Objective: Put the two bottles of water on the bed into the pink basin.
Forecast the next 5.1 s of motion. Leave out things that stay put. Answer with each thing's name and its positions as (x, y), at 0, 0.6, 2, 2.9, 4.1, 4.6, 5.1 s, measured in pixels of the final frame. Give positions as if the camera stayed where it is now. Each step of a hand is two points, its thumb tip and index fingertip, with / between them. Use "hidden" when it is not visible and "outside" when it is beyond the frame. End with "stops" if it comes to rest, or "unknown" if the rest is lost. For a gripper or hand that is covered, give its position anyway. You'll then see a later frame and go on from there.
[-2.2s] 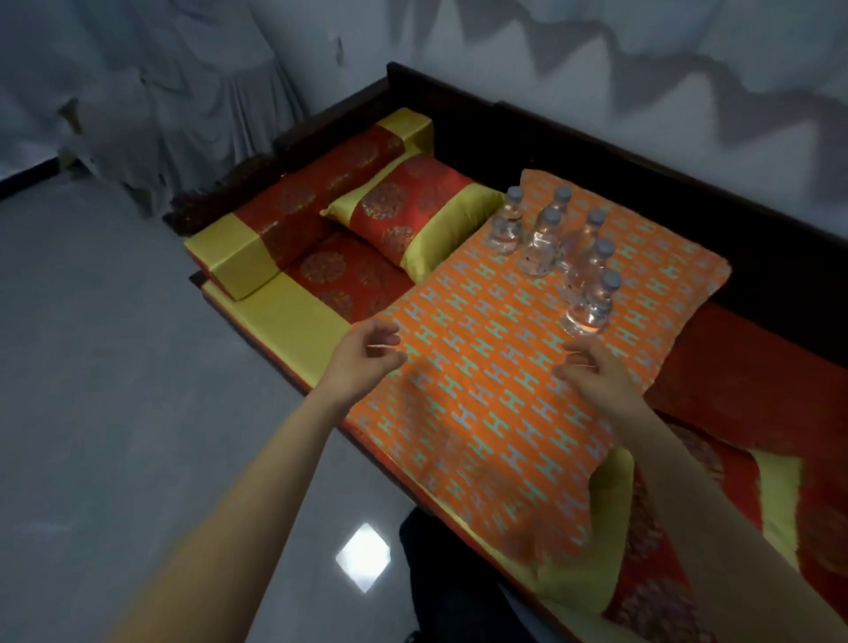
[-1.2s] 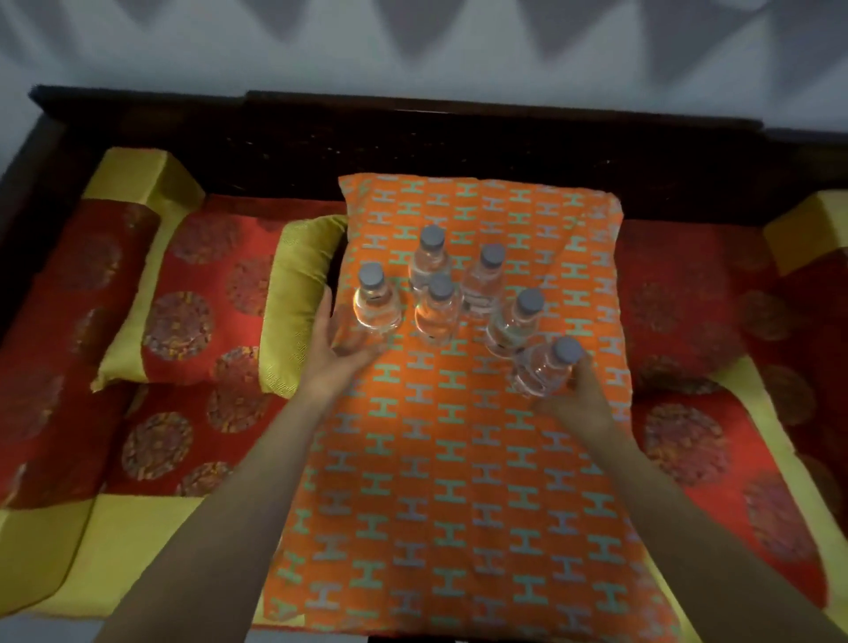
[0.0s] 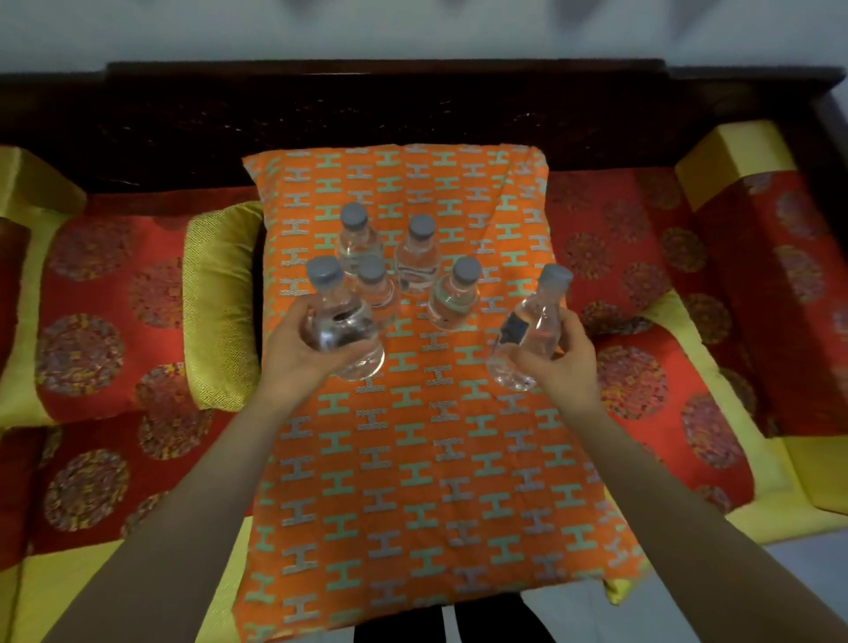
clear water bottle with gray cap: (342, 322) (598, 358) outside outside outside outside outside
clear water bottle with gray cap: (530, 333) (814, 459) outside outside outside outside outside
left hand: (375, 348)/(343, 304) (624, 401)/(602, 345) outside outside outside outside outside
right hand: (503, 348)/(529, 311) (768, 472)/(822, 430) outside outside outside outside outside

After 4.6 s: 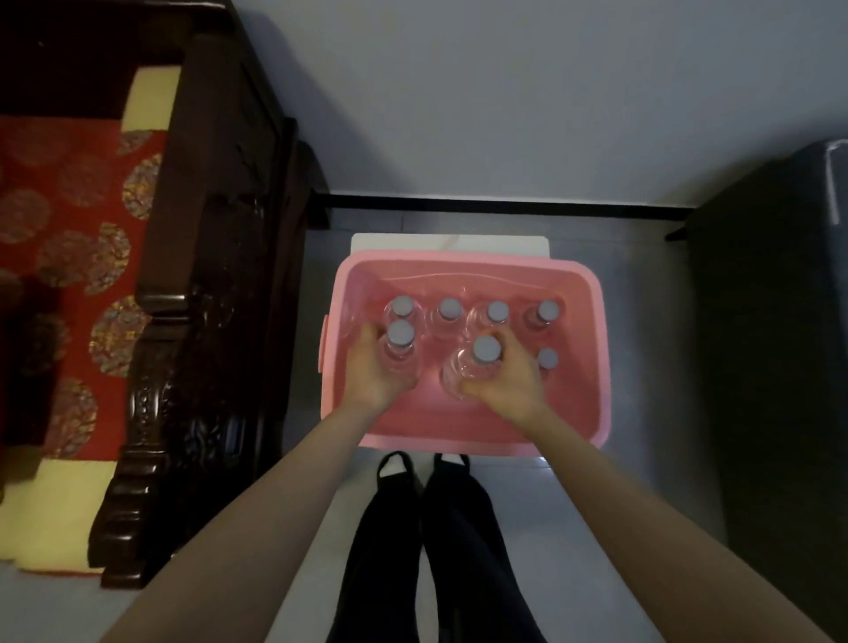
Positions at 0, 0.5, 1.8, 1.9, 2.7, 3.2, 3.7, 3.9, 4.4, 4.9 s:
clear water bottle with gray cap: (473, 366) (438, 358) (445, 354) (445, 354) hidden hidden hidden hidden hidden hidden
left hand: (421, 364)/(394, 339) (414, 363)/(391, 333) (414, 331)/(414, 308) (409, 279)/(404, 257) outside outside outside outside outside outside
right hand: (453, 383)/(476, 350) (436, 379)/(442, 352) (461, 308)/(463, 285) (475, 274)/(478, 250) outside outside outside outside outside outside

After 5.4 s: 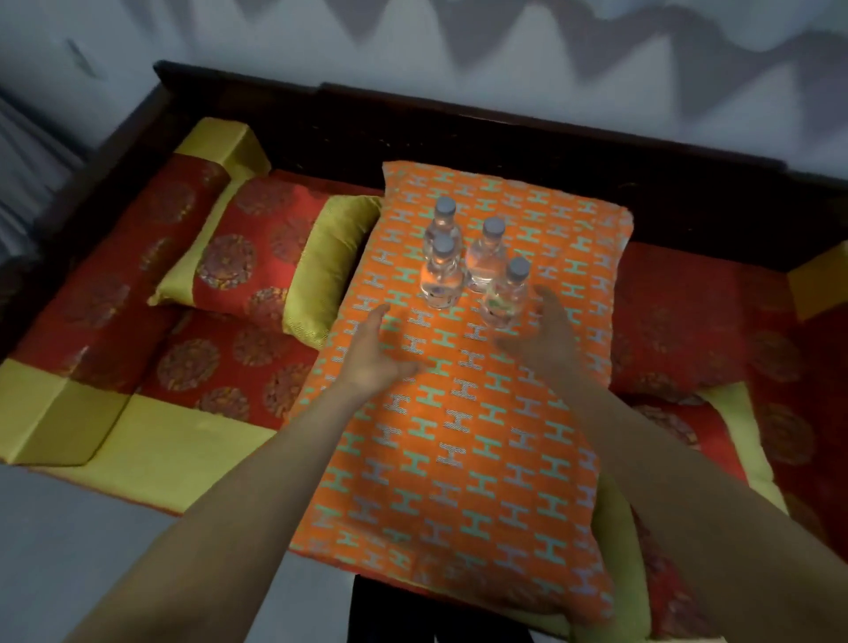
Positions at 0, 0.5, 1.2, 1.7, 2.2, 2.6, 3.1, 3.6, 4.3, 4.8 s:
clear water bottle with gray cap: (443, 273) (442, 270) (437, 279) (434, 278) (602, 355) outside outside outside outside outside
clear water bottle with gray cap: (505, 294) (507, 294) (513, 293) (550, 311) (797, 491) outside outside outside outside outside
left hand: (431, 365)/(390, 303) (446, 274)/(436, 258) (449, 299)/(430, 270) (445, 295)/(429, 280) (619, 387)/(597, 364) outside outside outside outside outside
right hand: (488, 340)/(534, 287) (477, 301)/(521, 280) (485, 301)/(519, 280) (518, 318)/(549, 299) (740, 485)/(799, 479) outside outside outside outside outside

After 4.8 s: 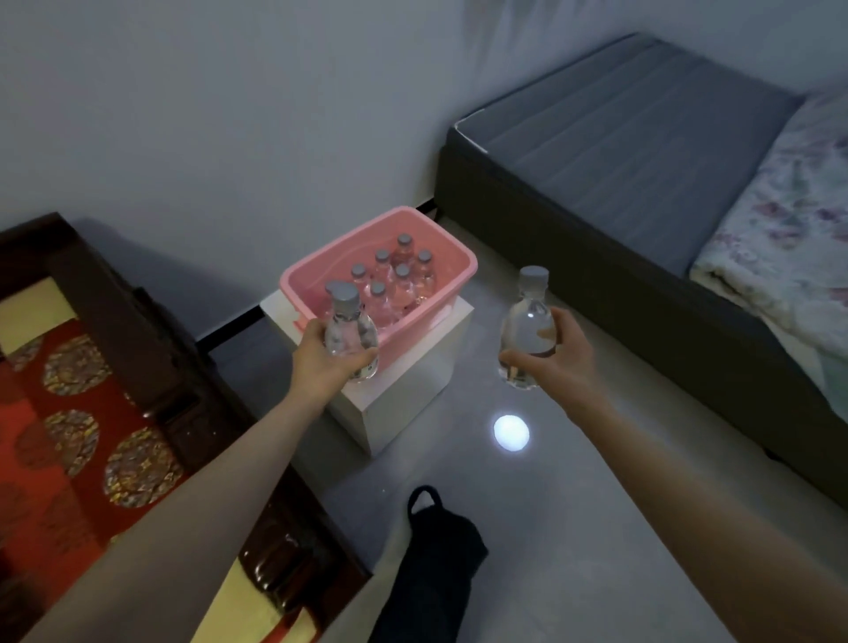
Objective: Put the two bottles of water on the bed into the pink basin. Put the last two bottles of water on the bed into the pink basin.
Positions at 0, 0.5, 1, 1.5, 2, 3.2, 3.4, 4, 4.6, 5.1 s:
clear water bottle with gray cap: (351, 335) (370, 276) (376, 271) (389, 297) (391, 297) (410, 291) (409, 290) (413, 295) (413, 295) hidden
clear water bottle with gray cap: (527, 331) (483, 232) (450, 216) (431, 263) (429, 277) (429, 277) (430, 276) (435, 280) (435, 280) hidden
left hand: (376, 352)/(343, 330) (390, 293)/(357, 269) (400, 278)/(357, 263) (403, 304)/(374, 291) (401, 300)/(395, 303) (409, 300)/(408, 295) (414, 299)/(405, 293) (286, 224)/(291, 235) outside unknown
right hand: (500, 355)/(531, 315) (468, 261)/(483, 222) (443, 234)/(442, 222) (440, 281)/(427, 269) (436, 280)/(429, 277) (436, 280)/(429, 279) (437, 281)/(428, 276) (371, 179)/(361, 174) (157, 496)/(152, 501) outside

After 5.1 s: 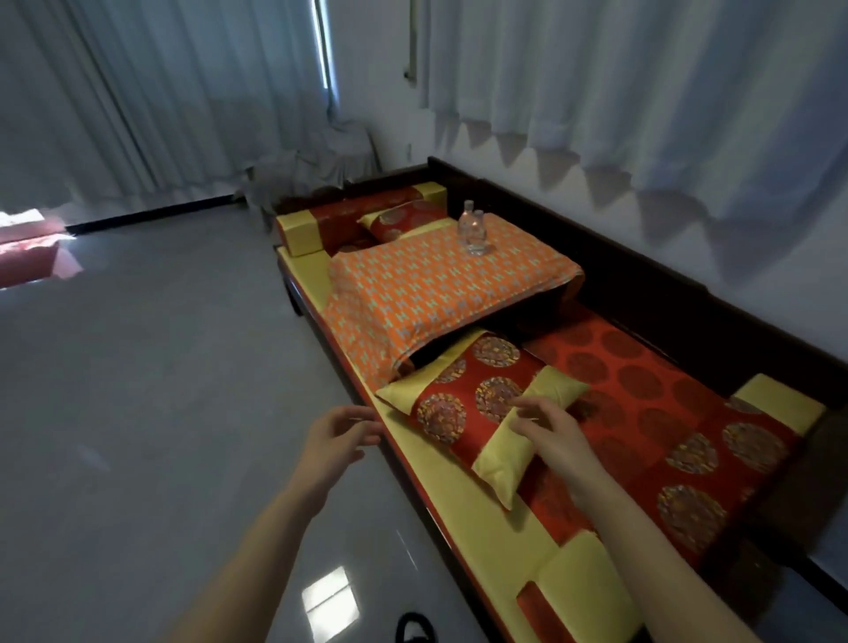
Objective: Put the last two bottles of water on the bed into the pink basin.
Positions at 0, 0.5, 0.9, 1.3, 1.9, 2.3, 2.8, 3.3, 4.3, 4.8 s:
clear water bottle with gray cap: (468, 224) (468, 224) (468, 224) (468, 224) (468, 224) (468, 224) (466, 224) (462, 224) (449, 260) (454, 344)
clear water bottle with gray cap: (477, 235) (477, 235) (477, 235) (477, 235) (477, 235) (477, 235) (474, 231) (472, 233) (418, 276) (377, 388)
left hand: (372, 425)/(379, 417) (312, 309)/(317, 304) (290, 252)/(296, 252) (335, 225)/(340, 226) (400, 211)/(403, 211) (447, 209)/(455, 202) (462, 218)/(471, 212) (460, 219)/(470, 214) (428, 249)/(455, 248) (430, 336)/(459, 330)
right hand: (510, 418)/(508, 404) (403, 302)/(404, 295) (374, 257)/(374, 246) (407, 254)/(411, 251) (455, 238)/(463, 236) (468, 228)/(486, 229) (466, 221)/(478, 215) (470, 221)/(477, 217) (418, 240)/(428, 253) (381, 345)/(396, 368)

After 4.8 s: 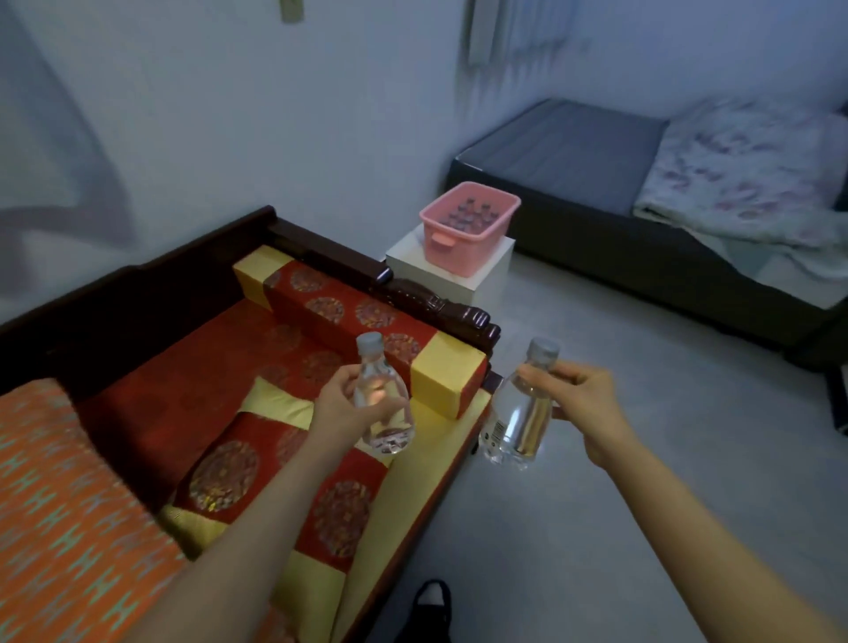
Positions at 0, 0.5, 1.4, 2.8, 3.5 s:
clear water bottle with gray cap: (382, 396) (479, 302) (520, 212) (466, 197) (470, 210)
clear water bottle with gray cap: (521, 406) (584, 306) (603, 198) (484, 217) (479, 237)
left hand: (403, 404)/(381, 376) (499, 305)/(474, 286) (538, 209)/(513, 201) (472, 188)/(464, 188) (475, 202)/(470, 204)
right hand: (521, 369)/(519, 364) (586, 275)/(586, 274) (604, 174)/(599, 179) (486, 211)/(483, 207) (485, 226)/(477, 231)

